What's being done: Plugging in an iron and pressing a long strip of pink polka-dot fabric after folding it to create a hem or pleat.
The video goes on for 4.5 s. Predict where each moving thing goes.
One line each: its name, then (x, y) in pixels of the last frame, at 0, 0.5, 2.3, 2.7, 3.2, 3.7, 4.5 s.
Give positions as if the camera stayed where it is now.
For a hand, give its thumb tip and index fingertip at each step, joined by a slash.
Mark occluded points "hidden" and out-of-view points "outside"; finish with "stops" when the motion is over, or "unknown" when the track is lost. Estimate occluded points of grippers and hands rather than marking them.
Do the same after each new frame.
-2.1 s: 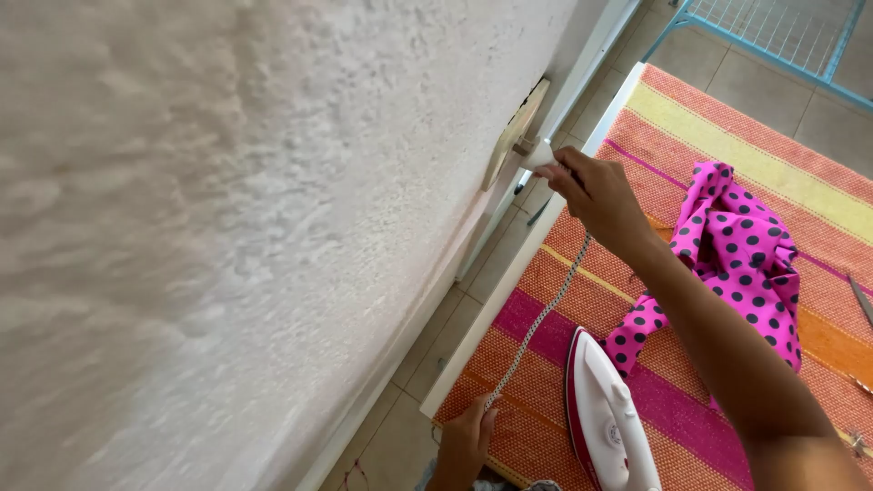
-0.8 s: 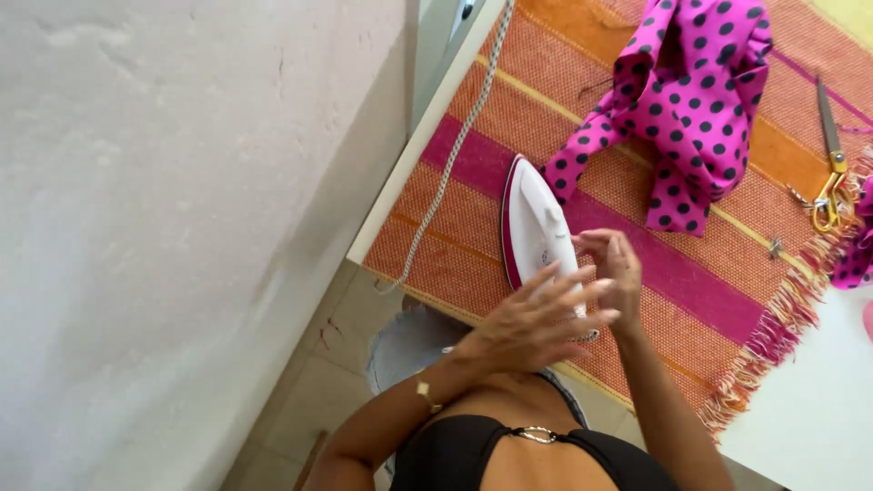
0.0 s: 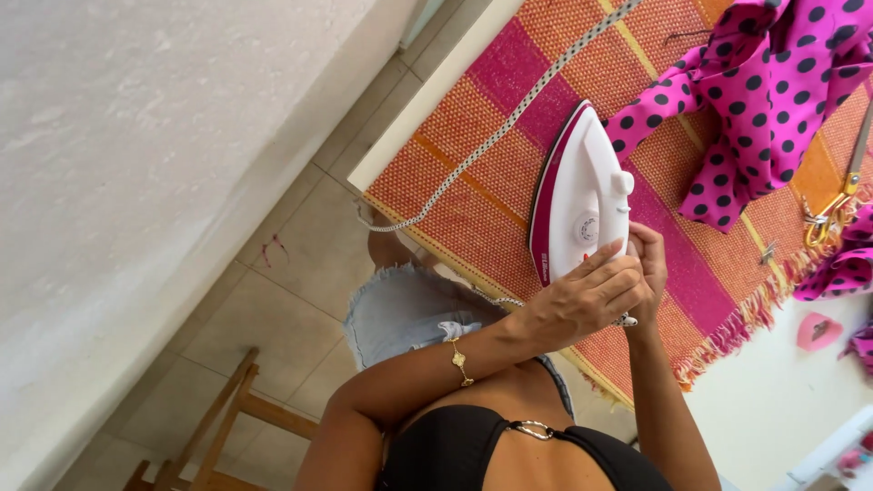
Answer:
white and magenta iron: (582, 205) (579, 203) hidden (872, 468) (845, 414) (857, 433) outside
braided power cord with white plug: (491, 140) (491, 140) (448, 314) (552, 142) (640, 57) (640, 57) (684, 70)
long pink polka-dot fabric strip: (764, 95) (764, 95) (764, 95) (764, 95) (764, 95) (836, 109) outside
left hand: (629, 287)/(647, 272) (625, 282)/(632, 288) (509, 196)/(453, 286) (561, 118)/(552, 115) (791, 96)/outside (799, 91)/(801, 13) (699, 339)/(676, 323)

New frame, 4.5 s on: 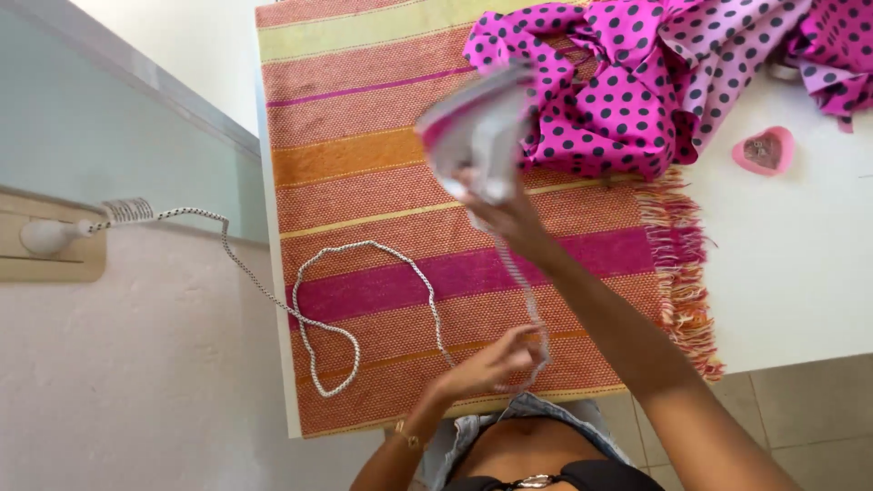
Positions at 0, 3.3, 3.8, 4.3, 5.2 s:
white and magenta iron: (477, 132) (444, 166) (444, 166) (444, 166) hidden
braided power cord with white plug: (341, 248) (490, 354) (490, 354) (490, 354) (364, 337)
long pink polka-dot fabric strip: (593, 95) outside outside (733, 305) (688, 286)
left hand: (517, 353)/(541, 333) (765, 423)/(828, 375) (457, 350)/(452, 334) (384, 396)/(376, 392) (322, 381)/(330, 364)

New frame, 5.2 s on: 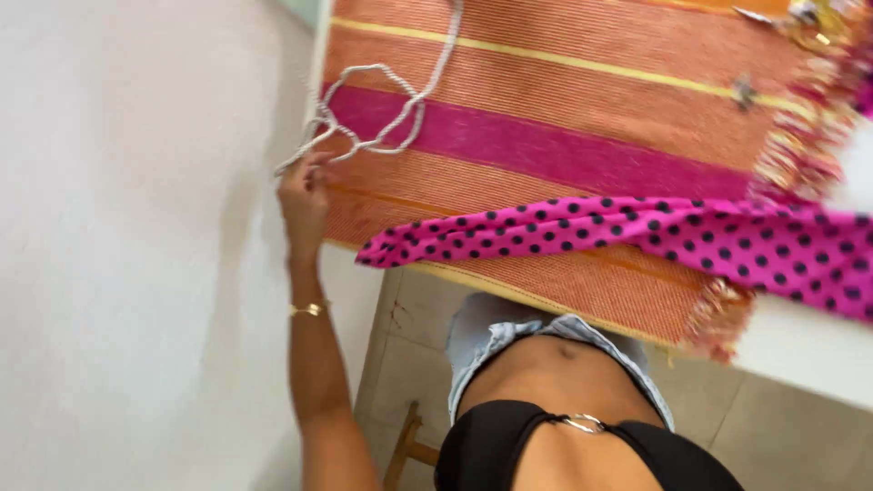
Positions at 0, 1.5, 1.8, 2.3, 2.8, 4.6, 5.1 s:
braided power cord with white plug: (362, 125) (439, 111) stops
long pink polka-dot fabric strip: (743, 248) (675, 250) (675, 246) (706, 271) (717, 275) outside outside
left hand: (319, 170)/(331, 156) (343, 191)/(339, 204) (351, 188)/(343, 199) (330, 199)/(326, 205) (373, 176)/(379, 173) unknown
right hand: (856, 236)/(851, 224) (455, 241)/(440, 213) (463, 264)/(448, 222) (508, 252)/(492, 233) outside unknown

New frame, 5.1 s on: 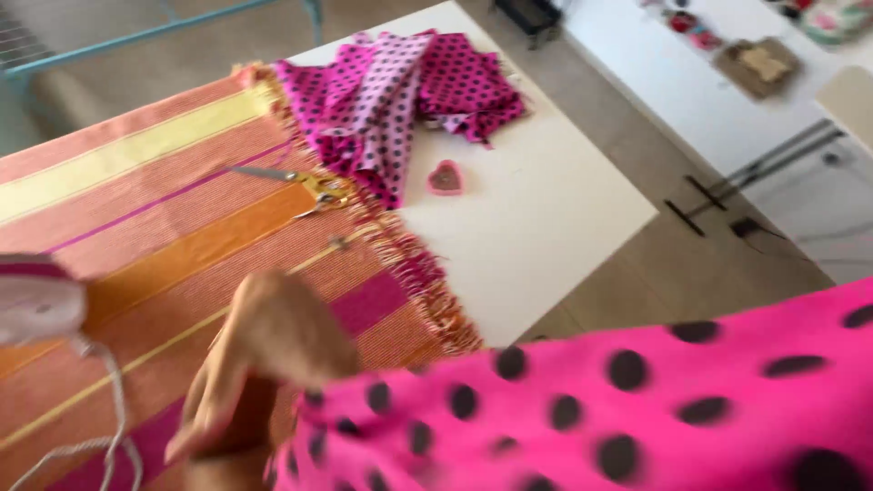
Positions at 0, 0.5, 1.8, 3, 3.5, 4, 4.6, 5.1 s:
long pink polka-dot fabric strip: (628, 416) (451, 302) (395, 336) (401, 297) (370, 325) (382, 307) (391, 300) (377, 314)
left hand: (261, 294)/(264, 319) (405, 324)/(400, 343) (371, 310)/(375, 292) (365, 274)/(350, 260) (334, 310)/(321, 310) (309, 337)/(312, 331) (325, 294)/(329, 285) (339, 301)/(331, 292)

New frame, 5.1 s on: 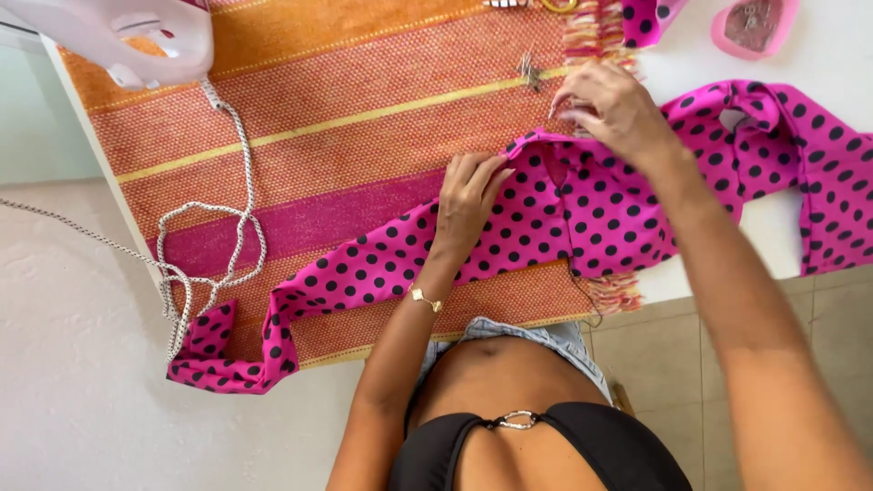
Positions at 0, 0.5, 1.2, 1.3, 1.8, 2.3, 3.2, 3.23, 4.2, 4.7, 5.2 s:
long pink polka-dot fabric strip: (546, 211) (537, 203) (530, 206) (530, 206) (529, 208) (530, 210) (550, 204) (547, 207) (494, 229) (480, 233) (443, 261)
left hand: (507, 170)/(502, 154) (503, 166)/(498, 155) (501, 160)/(492, 152) (505, 163)/(494, 157) (505, 172)/(502, 168) (504, 167)/(500, 166) (495, 163)/(482, 162) (488, 170)/(476, 168) (428, 277)/(416, 237) (407, 303)/(397, 268) (240, 424)/(233, 423)
right hand: (566, 115)/(557, 102) (543, 87)/(550, 77) (514, 153)/(520, 144) (516, 155)/(524, 145) (519, 155)/(513, 149) (520, 155)/(524, 147) (486, 191)/(492, 167) (480, 193)/(486, 166) (438, 239)/(433, 193) stops

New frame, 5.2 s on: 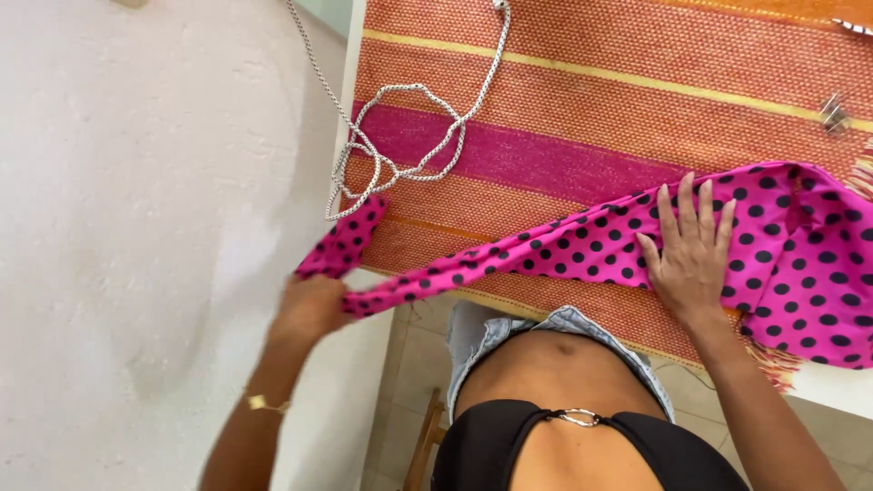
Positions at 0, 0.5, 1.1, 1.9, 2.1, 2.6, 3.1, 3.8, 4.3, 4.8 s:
white and magenta iron: hidden hidden outside outside outside outside (734, 0) (762, 248) (727, 225) (724, 279)
braided power cord with white plug: (389, 157) (392, 151) (426, 44) (483, 90) stops
long pink polka-dot fabric strip: (737, 245) (695, 244) (559, 202) (559, 202) (559, 202) (559, 202) (559, 202) (703, 215) (671, 216) (695, 190)
left hand: (345, 305)/(338, 300) (355, 189)/(343, 152) (367, 13)/(365, 13) outside outside outside outside (654, 202)/(645, 178) (580, 191)/(572, 180) (623, 194)/(621, 190)
right hand: (637, 232)/(663, 184) (598, 185)/(614, 146) outside outside outside outside outside (749, 243)/(768, 259) (711, 226)/(737, 232) (715, 286)/(738, 307)

